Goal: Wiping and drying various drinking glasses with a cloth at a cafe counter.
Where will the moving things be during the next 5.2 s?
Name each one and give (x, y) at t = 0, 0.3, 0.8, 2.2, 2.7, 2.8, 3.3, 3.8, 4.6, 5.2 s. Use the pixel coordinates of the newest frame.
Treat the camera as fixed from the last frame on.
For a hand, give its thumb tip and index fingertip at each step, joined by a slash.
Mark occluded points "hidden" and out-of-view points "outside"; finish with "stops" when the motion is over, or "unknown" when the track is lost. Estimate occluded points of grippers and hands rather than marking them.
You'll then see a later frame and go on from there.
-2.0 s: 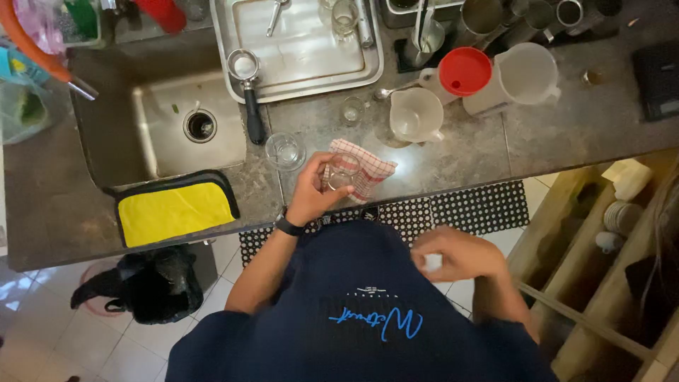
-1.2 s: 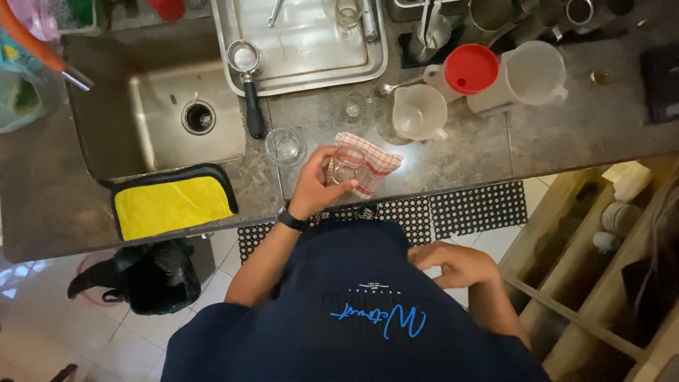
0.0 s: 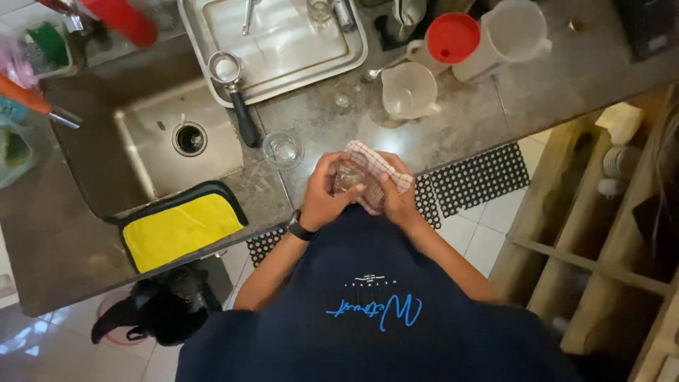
small clear glass: (349, 175) (347, 163) (360, 152) (367, 136) (363, 133) (368, 135) (378, 137) (375, 136) (384, 130) (380, 136)
red and white checkered cloth: (378, 173) (374, 175) (395, 163) (402, 145) (398, 148) (401, 148) (411, 147) (408, 138) (412, 137) (413, 144)
left hand: (369, 188)/(353, 158) (365, 172)/(341, 142) (379, 160)/(355, 134) (380, 130)/(359, 124) (377, 135)/(359, 127) (382, 137)/(364, 126) (384, 143)/(377, 121) (388, 139)/(372, 130) (404, 139)/(382, 116) (396, 145)/(378, 115)
right hand: (380, 174)/(372, 157) (365, 185)/(360, 158) (394, 167)/(385, 138) (394, 157)/(394, 127) (392, 158)/(390, 128) (393, 155)/(390, 129) (405, 143)/(392, 121) (405, 135)/(395, 111) (415, 131)/(404, 110) (409, 139)/(391, 119)

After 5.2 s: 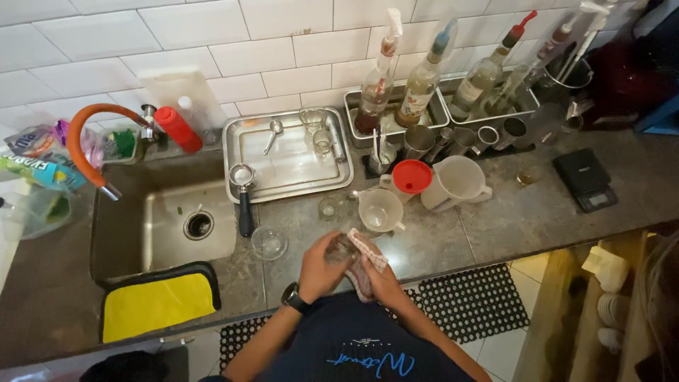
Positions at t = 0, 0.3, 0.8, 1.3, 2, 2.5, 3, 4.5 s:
small clear glass: (339, 249) (339, 246) (343, 255) (344, 261) (337, 246) (340, 256) (337, 261) (328, 268)
red and white checkered cloth: (364, 258) (367, 254) (370, 254) (368, 261) (364, 271) (368, 267) (365, 272) (347, 285)
left hand: (352, 258)/(340, 232) (350, 257)/(338, 230) (356, 262)/(349, 237) (359, 275)/(340, 250) (350, 252)/(332, 243) (355, 260)/(338, 250) (346, 252)/(340, 259) (336, 265)/(334, 255)
right hand: (358, 253)/(348, 236) (364, 255)/(351, 240) (365, 254)/(352, 240) (360, 258)/(348, 239) (373, 257)/(363, 254) (362, 267)/(352, 250) (359, 276)/(355, 248) (340, 293)/(341, 260)

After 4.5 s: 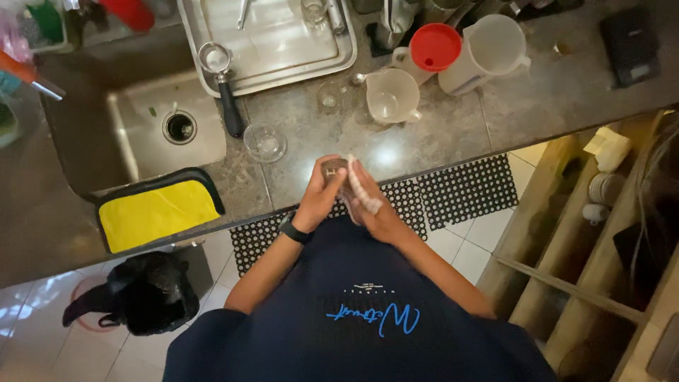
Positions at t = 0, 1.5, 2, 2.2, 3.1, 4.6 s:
small clear glass: (334, 171) (344, 165) (351, 171) (346, 165) (366, 164) (362, 151)
red and white checkered cloth: (359, 191) (369, 183) (374, 171) (378, 170) (404, 161) (401, 152)
left hand: (344, 168)/(340, 156) (331, 155)/(342, 144) (364, 178)/(357, 146) (360, 177)/(346, 146) (380, 170)/(368, 153) (378, 154)/(364, 142)
right hand: (351, 200)/(350, 163) (360, 189)/(357, 159) (368, 178)/(360, 152) (374, 182)/(363, 157) (401, 167)/(387, 146) (401, 159)/(387, 139)

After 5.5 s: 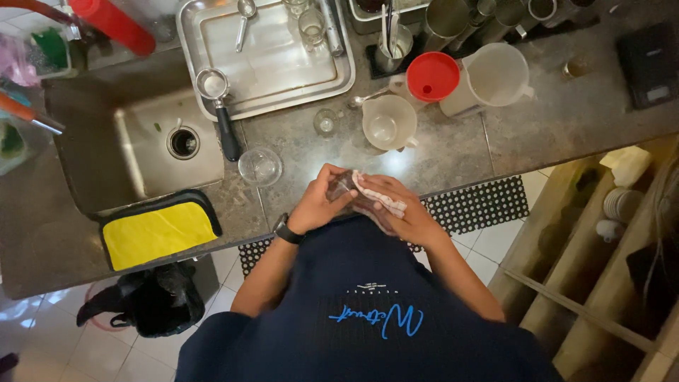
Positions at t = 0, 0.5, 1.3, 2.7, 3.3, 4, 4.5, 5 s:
small clear glass: (342, 187) (351, 193) (346, 180) (343, 174) (358, 180) (380, 190) (381, 190) (342, 190)
red and white checkered cloth: (376, 198) (378, 193) (369, 192) (362, 205) (379, 203) (405, 205) (403, 217) (361, 216)
left hand: (359, 194)/(347, 175) (366, 204)/(351, 181) (337, 168)/(346, 160) (336, 163)/(343, 148) (351, 167)/(362, 158) (372, 180)/(374, 162) (361, 176)/(379, 166) (333, 173)/(348, 165)
right hand: (376, 204)/(360, 186) (370, 202)/(361, 178) (358, 203)/(361, 166) (355, 221)/(345, 189) (372, 213)/(368, 183) (397, 212)/(392, 185) (392, 223)/(389, 198) (355, 227)/(347, 196)

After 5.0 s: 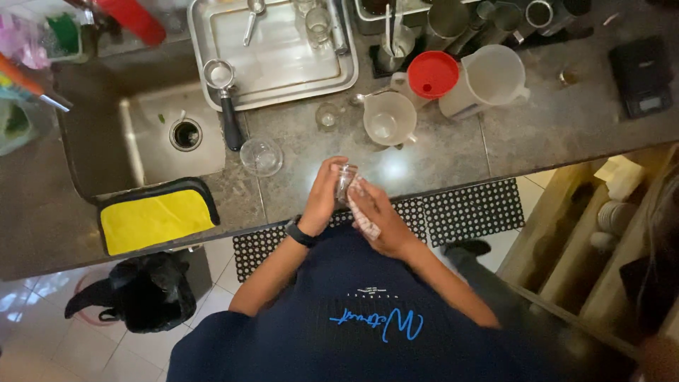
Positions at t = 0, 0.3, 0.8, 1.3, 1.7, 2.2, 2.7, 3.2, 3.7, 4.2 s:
small clear glass: (345, 181) (324, 186) (295, 172) (267, 177) (250, 176) (260, 172) (280, 186) (291, 183) (318, 179) (331, 176)
red and white checkered cloth: (362, 210) (344, 207) (309, 207) (287, 196) (280, 184) (280, 189) (285, 211) (305, 199) (357, 179) (356, 194)
left hand: (336, 164)/(350, 158) (310, 169)/(325, 156) (284, 168)/(292, 153) (252, 166)/(266, 156) (231, 160)/(247, 157) (275, 175)/(256, 157) (291, 195)/(283, 166) (301, 191)/(293, 171) (333, 188)/(319, 165) (340, 190)/(335, 159)
right hand: (355, 221)/(348, 189) (336, 213)/(333, 181) (310, 218)/(294, 190) (285, 201)/(267, 180) (278, 196)/(263, 169) (270, 179)/(277, 154) (283, 180)/(287, 167) (288, 164)/(303, 167) (353, 148)/(359, 151) (353, 171)/(358, 175)

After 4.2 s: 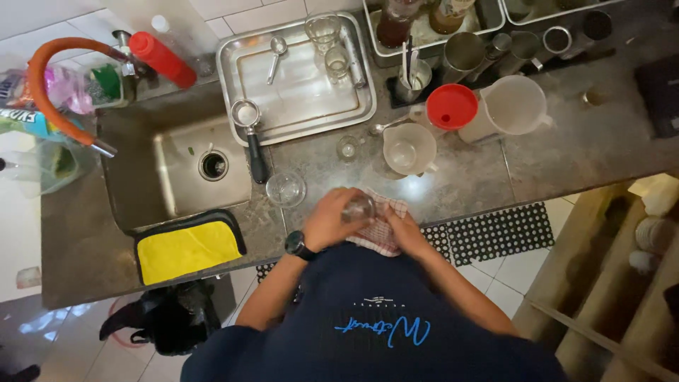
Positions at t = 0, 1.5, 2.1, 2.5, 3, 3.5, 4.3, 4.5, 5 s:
small clear glass: (359, 210) hidden hidden (295, 154) stops
red and white checkered cloth: (382, 226) (388, 214) (386, 217) (391, 215) (376, 216) (349, 224) (327, 244) (332, 247) (331, 235)
wide clear glass tumbler: (285, 188) (285, 188) (285, 188) (285, 188) (287, 185) (309, 211) (315, 229) (316, 220) (325, 221)
left hand: (368, 224)/(362, 193) (301, 149)/(303, 130) (302, 152)/(302, 133) (306, 191)/(269, 159) (300, 201)/(265, 168) (292, 213)/(289, 206) (312, 254)/(295, 211) (309, 238)/(295, 210) (317, 226)/(310, 209)
right hand: (380, 204)/(383, 206) (398, 202)/(396, 192) (391, 202)/(397, 199) (400, 183)/(405, 199) (405, 196)/(390, 196) (347, 222)/(354, 218) (343, 207)/(326, 213) (348, 211)/(331, 215) (318, 246)/(323, 212)

